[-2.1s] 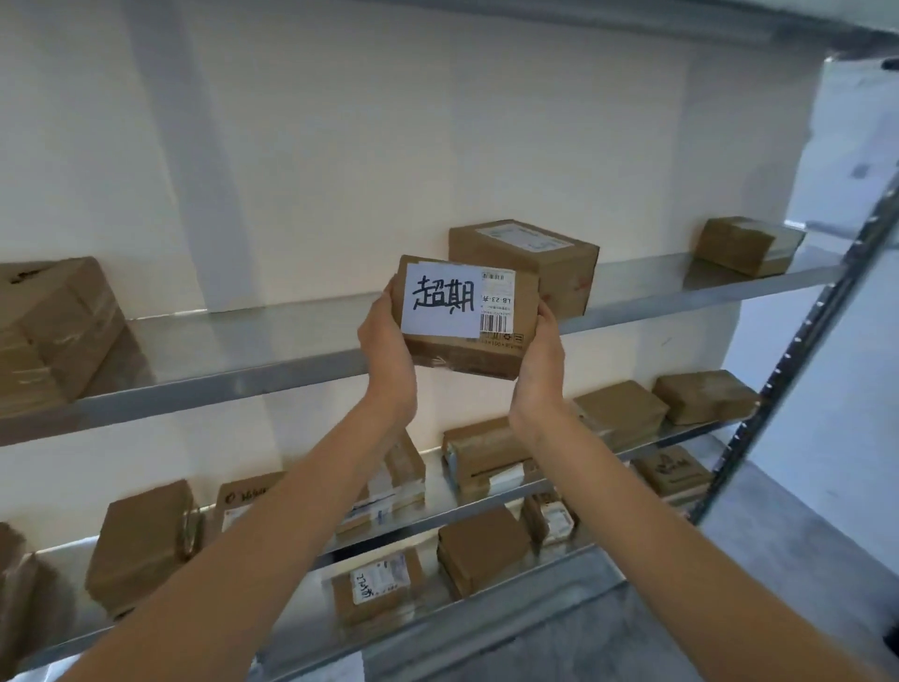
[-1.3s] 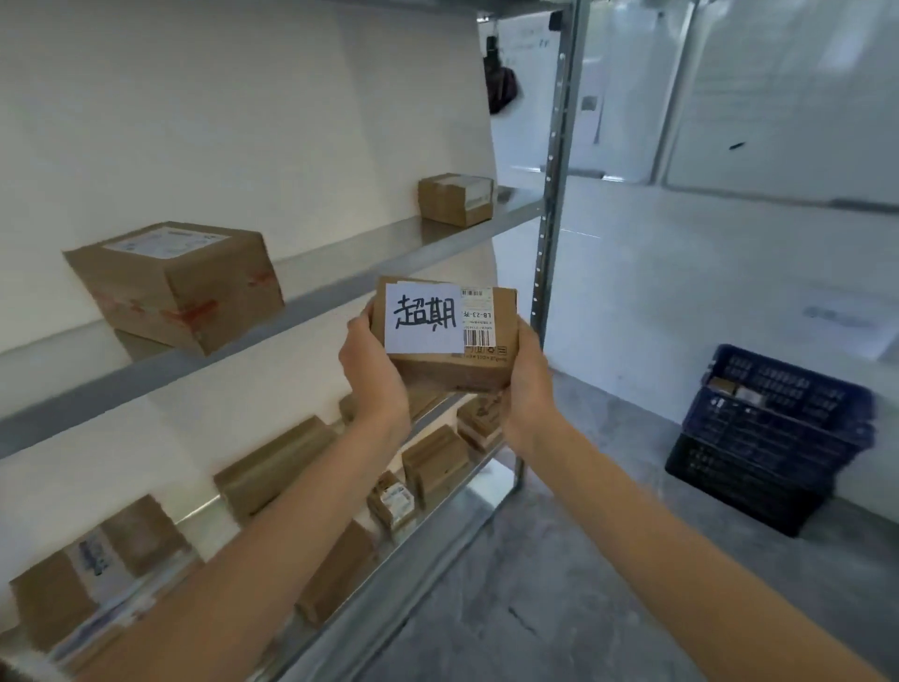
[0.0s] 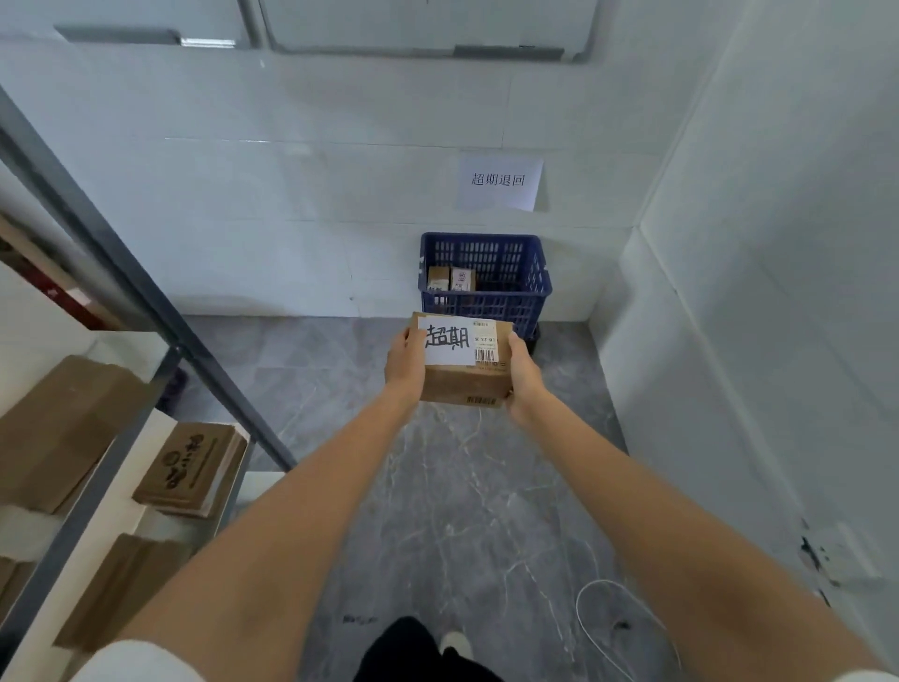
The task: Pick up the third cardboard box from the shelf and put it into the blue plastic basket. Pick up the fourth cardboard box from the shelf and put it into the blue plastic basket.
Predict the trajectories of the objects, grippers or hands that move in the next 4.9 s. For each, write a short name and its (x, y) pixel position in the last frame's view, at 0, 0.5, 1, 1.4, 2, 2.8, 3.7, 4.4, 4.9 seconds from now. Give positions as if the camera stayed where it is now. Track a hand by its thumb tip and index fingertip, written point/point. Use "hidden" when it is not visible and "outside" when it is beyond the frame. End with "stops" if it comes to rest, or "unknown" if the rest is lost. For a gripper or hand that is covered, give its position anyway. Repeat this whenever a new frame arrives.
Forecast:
small cardboard box with pale handwritten note: (462, 359) (466, 287) (479, 245) (485, 228) (478, 249) (467, 293) (467, 263) hidden hidden
left hand: (419, 327)/(435, 333) (435, 270)/(445, 279) (454, 233)/(462, 244) (462, 218)/(468, 228) (459, 244)/(465, 254) (453, 284)/(454, 299) (454, 256)/(449, 264) (422, 244)/(408, 251) (321, 284)/(301, 300)
right hand: (506, 335)/(486, 345) (499, 275)/(484, 284) (502, 235)/(492, 253) (503, 223)/(496, 235) (494, 244)/(487, 257) (479, 286)/(472, 299) (488, 259)/(492, 274) (440, 239)/(444, 245) (329, 286)/(336, 295)

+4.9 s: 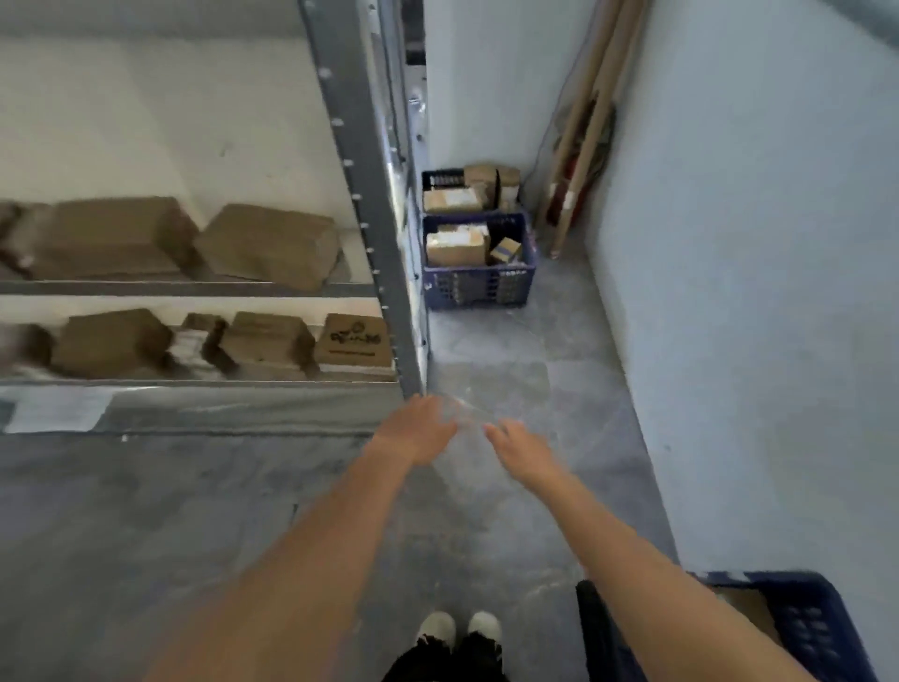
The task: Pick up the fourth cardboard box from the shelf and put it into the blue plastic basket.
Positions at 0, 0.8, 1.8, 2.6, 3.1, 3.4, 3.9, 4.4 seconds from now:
left hand: (455, 417)/(441, 396) outside outside outside outside outside outside outside
right hand: (487, 427)/(497, 439) outside outside outside outside outside outside outside

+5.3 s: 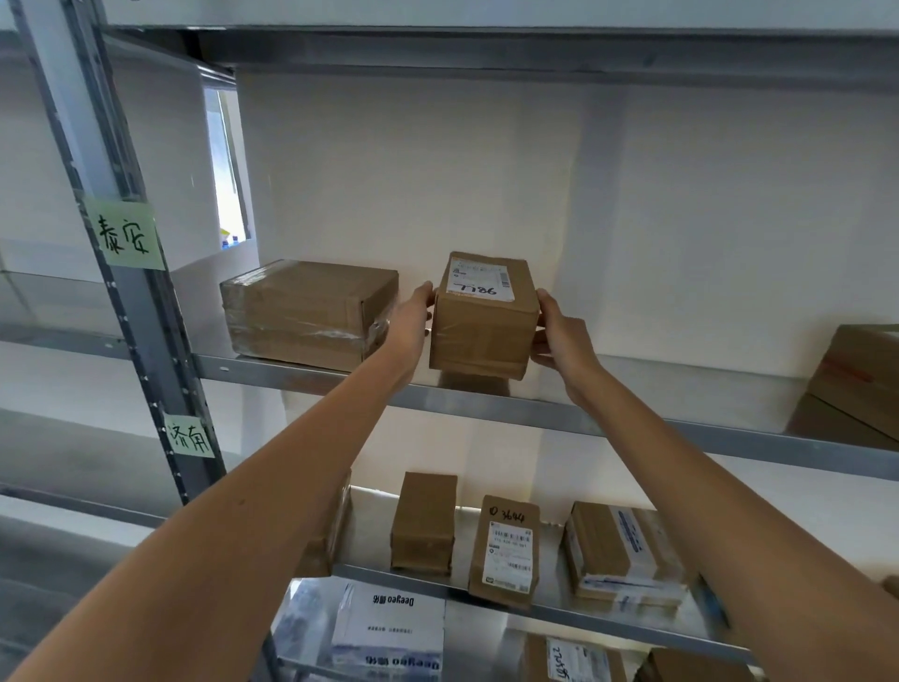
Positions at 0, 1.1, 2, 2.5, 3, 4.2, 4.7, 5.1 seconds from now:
cardboard box with label marked 7786: (485, 315) (522, 348) stops
wide taped cardboard box with shipping label: (309, 312) (309, 312) (313, 286) (302, 281) (304, 290) (291, 334) stops
flat cardboard box with white handwritten note: (326, 537) (326, 537) (326, 537) (326, 537) (326, 537) (308, 510) (325, 520) (336, 521)
left hand: (427, 284)/(456, 295) (222, 288)/(200, 275) (205, 278)/(243, 287) (201, 260)/(244, 263) (208, 271)/(245, 273) (236, 487)/(249, 482) (251, 503)/(273, 510) (265, 517)/(277, 519)
right hand: (538, 289)/(517, 318) (323, 333)/(365, 299) (344, 289)/(383, 286) (371, 260)/(351, 273) (347, 246)/(377, 273) (299, 498)/(319, 482) (309, 507)/(333, 489) (342, 513)/(350, 497)

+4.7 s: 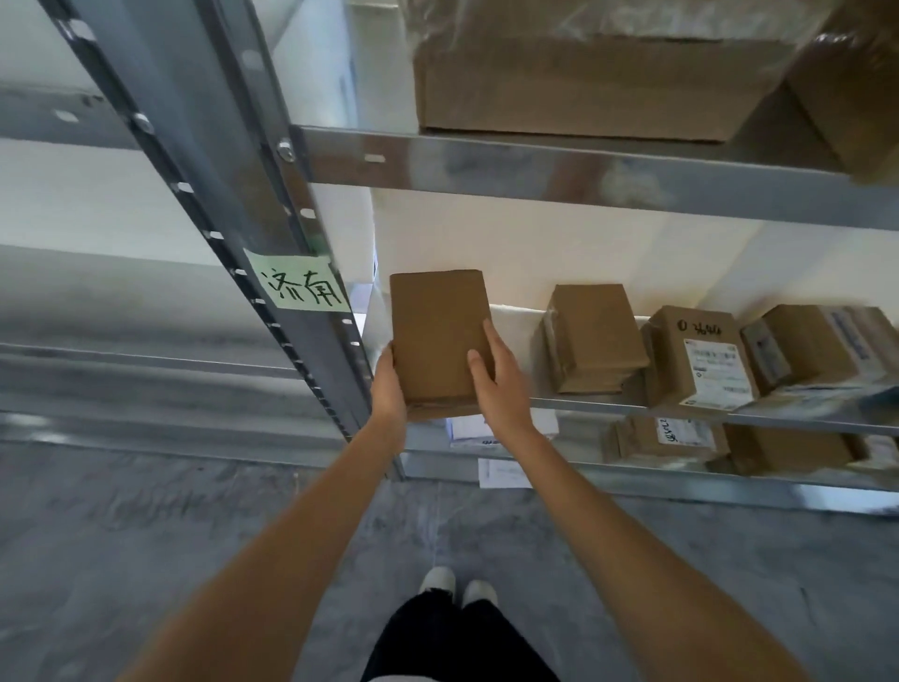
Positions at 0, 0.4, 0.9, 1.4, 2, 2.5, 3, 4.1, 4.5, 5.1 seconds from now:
flat cardboard box with white handwritten note: (442, 342) (454, 339) (487, 346) (479, 328) (486, 302) (497, 351) (517, 353) (675, 401) outside outside
left hand: (387, 348)/(407, 348) (404, 359)/(419, 360) (460, 331)/(453, 341) (412, 312)/(439, 317) (399, 314)/(412, 324) (442, 341)/(441, 325) (414, 277)/(418, 279) (632, 349)/(656, 355) outside outside
right hand: (472, 349)/(488, 321) (510, 349)/(506, 326) (517, 336)/(508, 339) (535, 310)/(504, 318) (514, 307)/(527, 314) (598, 279)/(589, 292) (552, 348)/(538, 350) (795, 440)/(715, 405) outside outside

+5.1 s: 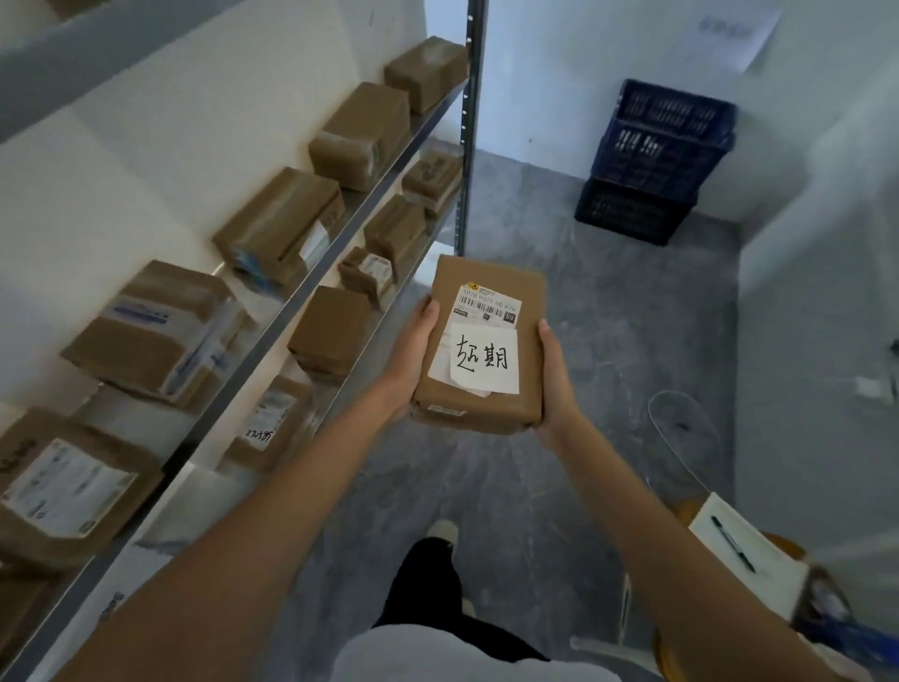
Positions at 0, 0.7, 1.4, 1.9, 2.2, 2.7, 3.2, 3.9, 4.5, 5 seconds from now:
flat cardboard box with white handwritten note: (482, 343) (638, 241) (687, 146) (715, 104) (730, 85) (723, 75) (721, 73) (689, 137) (674, 152) (672, 155)
left hand: (437, 304)/(457, 307) (611, 205)/(611, 215) (667, 112)/(665, 127) (696, 76)/(685, 90) (718, 52)/(705, 78) (715, 41)/(698, 72) (712, 52)/(698, 71) (675, 127)/(675, 133) (660, 141)/(658, 147) (656, 145)/(653, 150)
right hand: (535, 325)/(498, 333) (686, 223)/(654, 239) (730, 125)/(705, 141) (758, 81)/(731, 98) (770, 65)/(745, 81) (751, 60)/(733, 78) (746, 65)/(732, 72) (712, 127)/(708, 135) (695, 145)/(691, 150) (693, 146)/(690, 154)

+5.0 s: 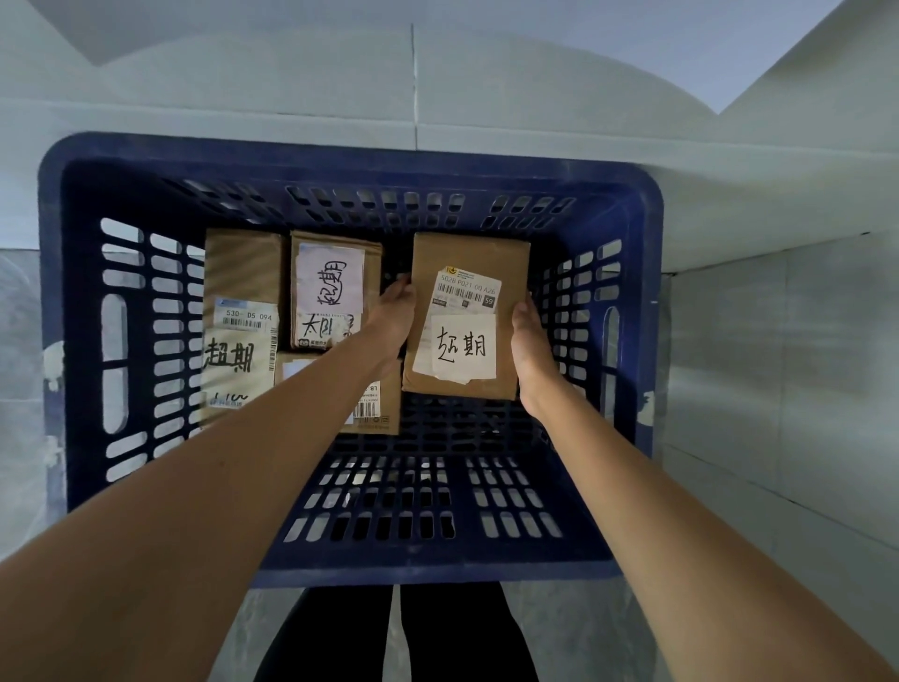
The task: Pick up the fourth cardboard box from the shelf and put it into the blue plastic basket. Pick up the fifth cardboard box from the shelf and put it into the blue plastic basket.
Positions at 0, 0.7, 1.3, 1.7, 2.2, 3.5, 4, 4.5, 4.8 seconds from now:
flat cardboard box with white handwritten note: (466, 315) (453, 348) (453, 348) hidden hidden hidden hidden hidden hidden
left hand: (407, 291)/(410, 278) (212, 480)/(241, 420) unknown
right hand: (525, 304)/(524, 294) (505, 466)/(501, 415) unknown

